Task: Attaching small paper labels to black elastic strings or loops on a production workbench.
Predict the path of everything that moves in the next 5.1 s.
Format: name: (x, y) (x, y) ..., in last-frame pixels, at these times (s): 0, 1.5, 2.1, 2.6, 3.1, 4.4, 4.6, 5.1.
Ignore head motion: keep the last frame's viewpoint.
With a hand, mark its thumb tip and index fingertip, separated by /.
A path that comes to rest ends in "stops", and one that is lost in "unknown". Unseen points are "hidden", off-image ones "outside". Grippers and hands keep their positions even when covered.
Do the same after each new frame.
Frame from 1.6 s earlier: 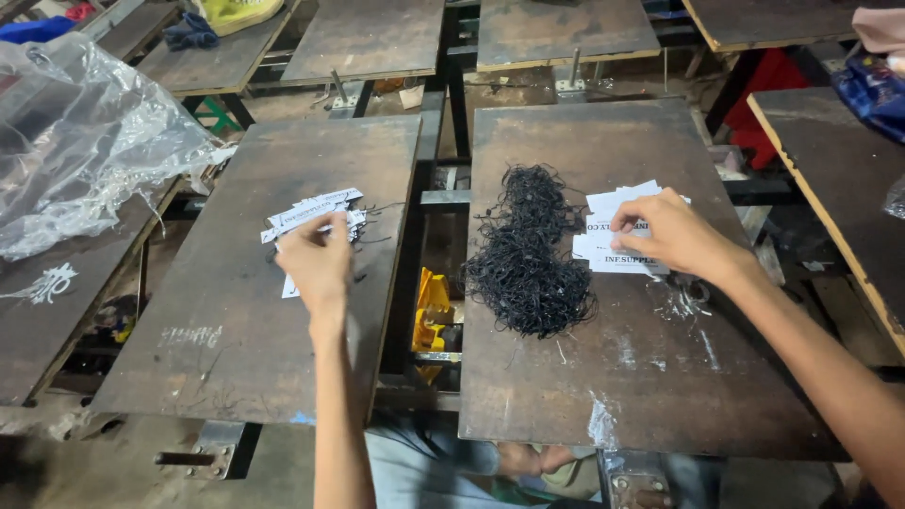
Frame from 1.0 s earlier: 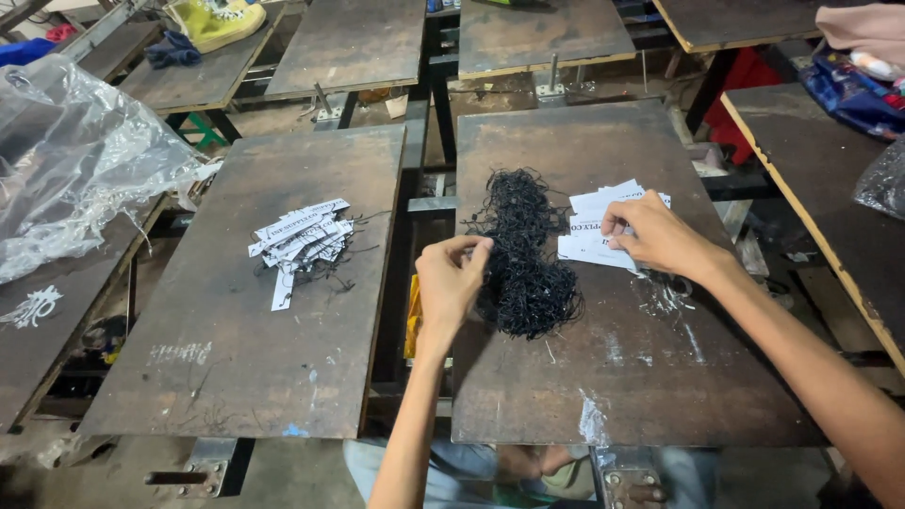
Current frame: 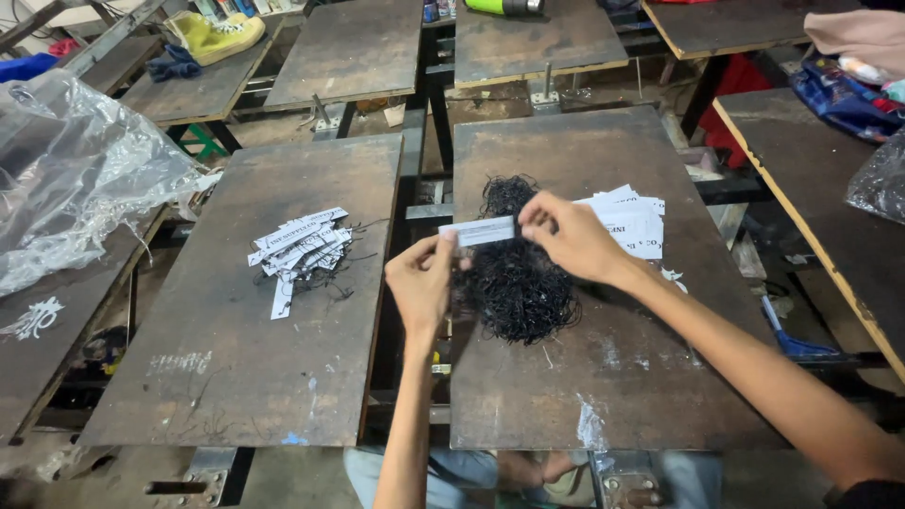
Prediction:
white printed paper label: (478, 232) (583, 243) (584, 245) (585, 248) (585, 248) (585, 248) (584, 245) (565, 238)
thin black elastic string: hidden (471, 276) (523, 218) (530, 193) (549, 204) (550, 239) (527, 244) (523, 247)
left hand: (455, 234)/(459, 234) (473, 284)/(474, 274) (524, 192)/(521, 181) (511, 194)/(508, 184) (495, 196)/(493, 189) (549, 249)/(554, 237) (523, 241)/(528, 235) (518, 247)/(509, 228)
right hand: (524, 235)/(522, 227) (610, 238)/(607, 227) (507, 248)/(512, 244) (537, 197)/(532, 195) (608, 219)/(599, 215) (557, 237)/(557, 218) (570, 258)/(564, 239) (547, 254)/(546, 227)

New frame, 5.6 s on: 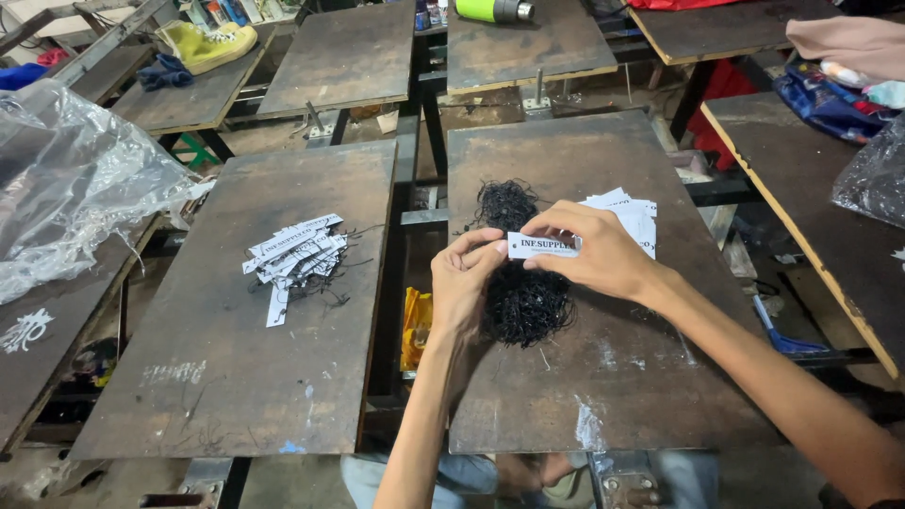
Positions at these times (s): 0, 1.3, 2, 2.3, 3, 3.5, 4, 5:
white printed paper label: (546, 246) (541, 248) (531, 244) (518, 232) (512, 255) (364, 218) (281, 235) (285, 234)
thin black elastic string: (509, 247) (517, 242) (554, 181) (534, 217) (509, 233) (338, 235) (265, 248) hidden
left hand: (506, 247)/(500, 232) (508, 248)/(509, 242) (485, 249)/(495, 246) (477, 238)/(484, 229) (469, 242)/(475, 237) (337, 232)/(342, 225) (244, 251)/(247, 252) (455, 259)/(458, 262)
right hand: (528, 264)/(524, 234) (525, 237)/(521, 238) (622, 119)/(623, 120) (599, 198)/(594, 195) (556, 220)/(554, 220) (554, 237)/(548, 234) (574, 239)/(568, 236) (530, 261)/(531, 265)

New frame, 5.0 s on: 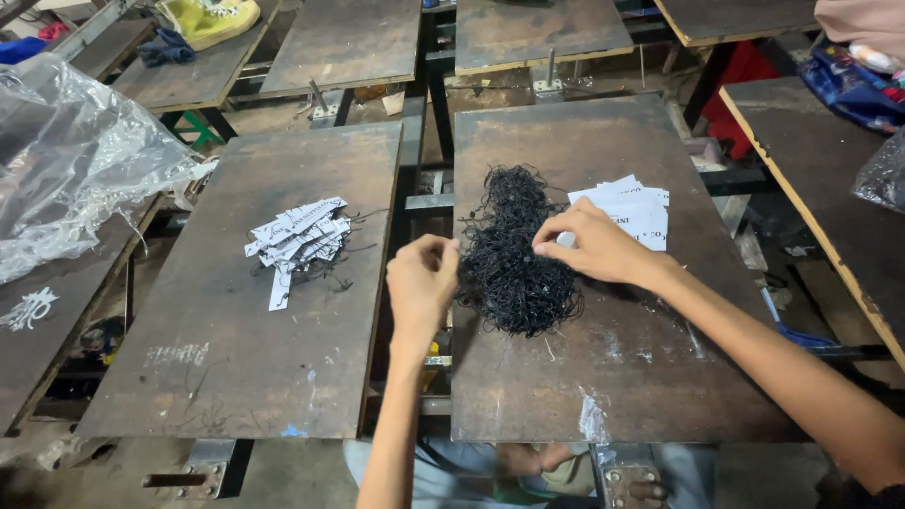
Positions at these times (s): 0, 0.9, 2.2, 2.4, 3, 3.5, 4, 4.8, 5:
white printed paper label: hidden hidden (592, 245) (594, 246) (594, 243) (559, 251) (554, 250) (553, 246) (546, 237)
thin black elastic string: (495, 247) (540, 221) (530, 232) (529, 238) (533, 246) (524, 248) (523, 246) (521, 239) (523, 230)
left hand: (462, 247)/(465, 250) (528, 214)/(551, 235) (529, 224)/(520, 219) (528, 234)/(525, 221) (531, 246)/(530, 238) (527, 255)/(534, 242) (517, 254)/(518, 219) (522, 245)/(523, 232) (515, 243)/(518, 239)
right hand: (539, 250)/(539, 254) (556, 210)/(553, 209) (593, 258)/(593, 242) (593, 257)/(595, 249) (596, 237)/(593, 231) (534, 247)/(532, 231) (530, 246)/(528, 235) (530, 240)/(524, 239) (536, 221)/(534, 220)

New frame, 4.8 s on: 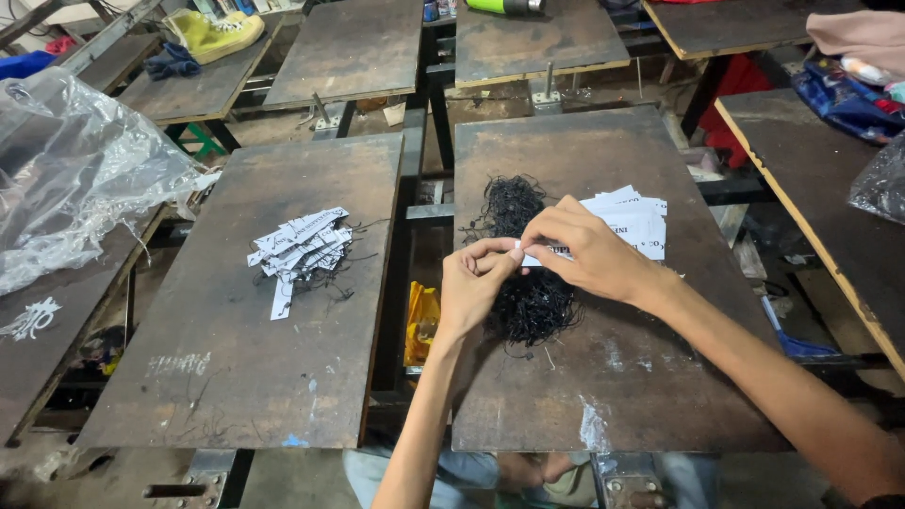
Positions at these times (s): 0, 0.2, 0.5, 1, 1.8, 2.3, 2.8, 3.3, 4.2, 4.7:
white printed paper label: (553, 256) (546, 248) (542, 252) (522, 240) (521, 247) (497, 236) (311, 202) (287, 226) stops
thin black elastic string: (522, 249) (523, 240) (538, 208) (548, 206) (513, 237) (499, 248) (300, 229) (274, 238) hidden hidden
left hand: (523, 256)/(523, 243) (516, 253)/(519, 249) (499, 255)/(503, 247) (482, 248)/(484, 242) (485, 247)/(488, 242) (461, 244)/(465, 237) (295, 216)/(295, 214) (259, 237)/(257, 238) (404, 255)/(409, 253) (494, 263)/(499, 264)
right hand: (530, 250)/(524, 249) (536, 232)/(534, 231) (580, 174)/(582, 173) (610, 180)/(610, 176) (548, 232)/(546, 231) (545, 249)/(541, 243) (554, 242)/(547, 239) (577, 236)/(570, 234) (564, 257)/(561, 260) (556, 247)/(556, 250)

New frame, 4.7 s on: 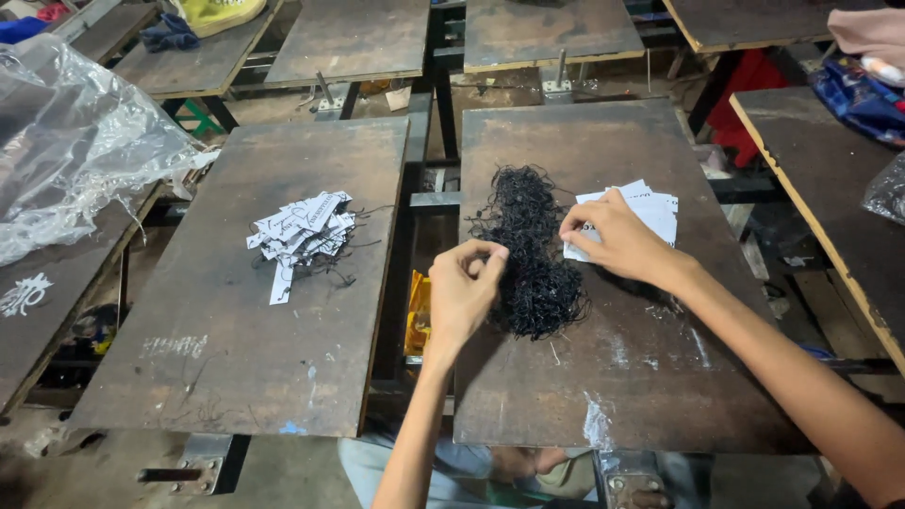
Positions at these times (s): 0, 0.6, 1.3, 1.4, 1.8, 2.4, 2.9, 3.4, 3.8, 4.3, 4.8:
thin black elastic string: (532, 246) (562, 229) (547, 233) (547, 228) (532, 223) (566, 229) (541, 205) (535, 226) (544, 235) (554, 242) (552, 242)
left hand: (503, 254)/(507, 255) (561, 232)/(561, 218) (527, 218)/(506, 194) (519, 217)/(490, 187) (480, 228)/(412, 193) (572, 237)/(572, 205) (540, 202)/(542, 184) (525, 227)/(533, 216) (535, 235)/(538, 234) (552, 247)/(555, 234) (550, 249)/(558, 238)
right hand: (566, 239)/(566, 242) (570, 221)/(559, 214) (572, 258)/(568, 260) (584, 247)/(578, 243) (592, 221)/(581, 213) (571, 224)/(564, 218) (609, 249)/(611, 244) (616, 245)/(612, 233) (615, 240)/(611, 232) (580, 232)/(571, 224) (571, 239)/(566, 227)

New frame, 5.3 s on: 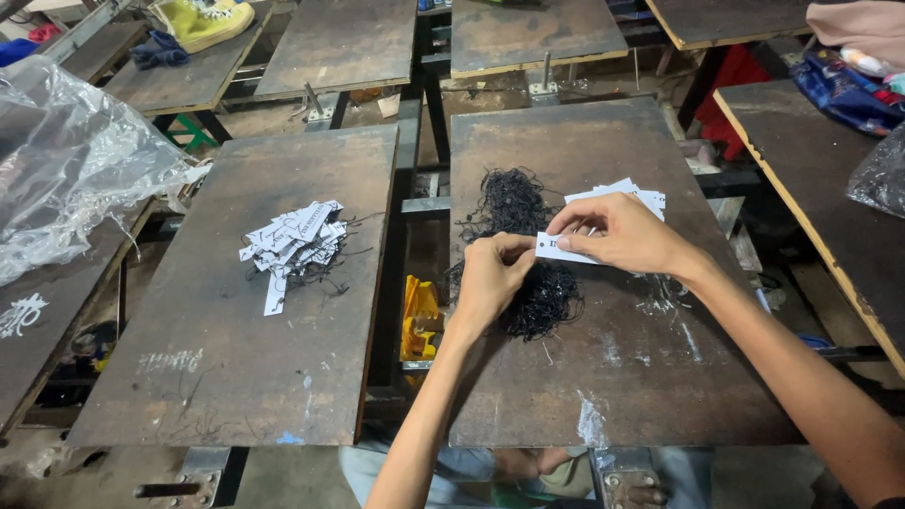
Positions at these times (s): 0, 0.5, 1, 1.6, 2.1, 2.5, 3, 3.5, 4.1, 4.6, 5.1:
white printed paper label: (574, 249) (576, 248) (569, 245) (557, 221) (550, 201) (544, 206) (539, 196) (525, 208) (508, 205) (333, 189) (276, 226)
thin black elastic string: (536, 246) (540, 246) (536, 240) (532, 220) (538, 179) (550, 164) (545, 175) (527, 212) (508, 223) (313, 221) (261, 246)
left hand: (533, 252)/(541, 239) (539, 253)/(544, 233) (533, 249)/(536, 236) (520, 239)/(523, 233) (506, 215)/(510, 209) (500, 220)/(504, 211) (494, 217)/(496, 212) (486, 215)/(491, 213) (470, 213)/(476, 209) (309, 214)/(308, 213) (252, 244)/(249, 244)
right hand: (555, 241)/(547, 233) (558, 239)/(549, 232) (542, 237)/(534, 235) (545, 207)/(547, 205) (572, 148)/(577, 148) (604, 116)/(607, 121) (596, 152)/(601, 148) (569, 199)/(569, 201) (553, 224)/(550, 223) (576, 220)/(567, 217) (585, 227)/(574, 225)

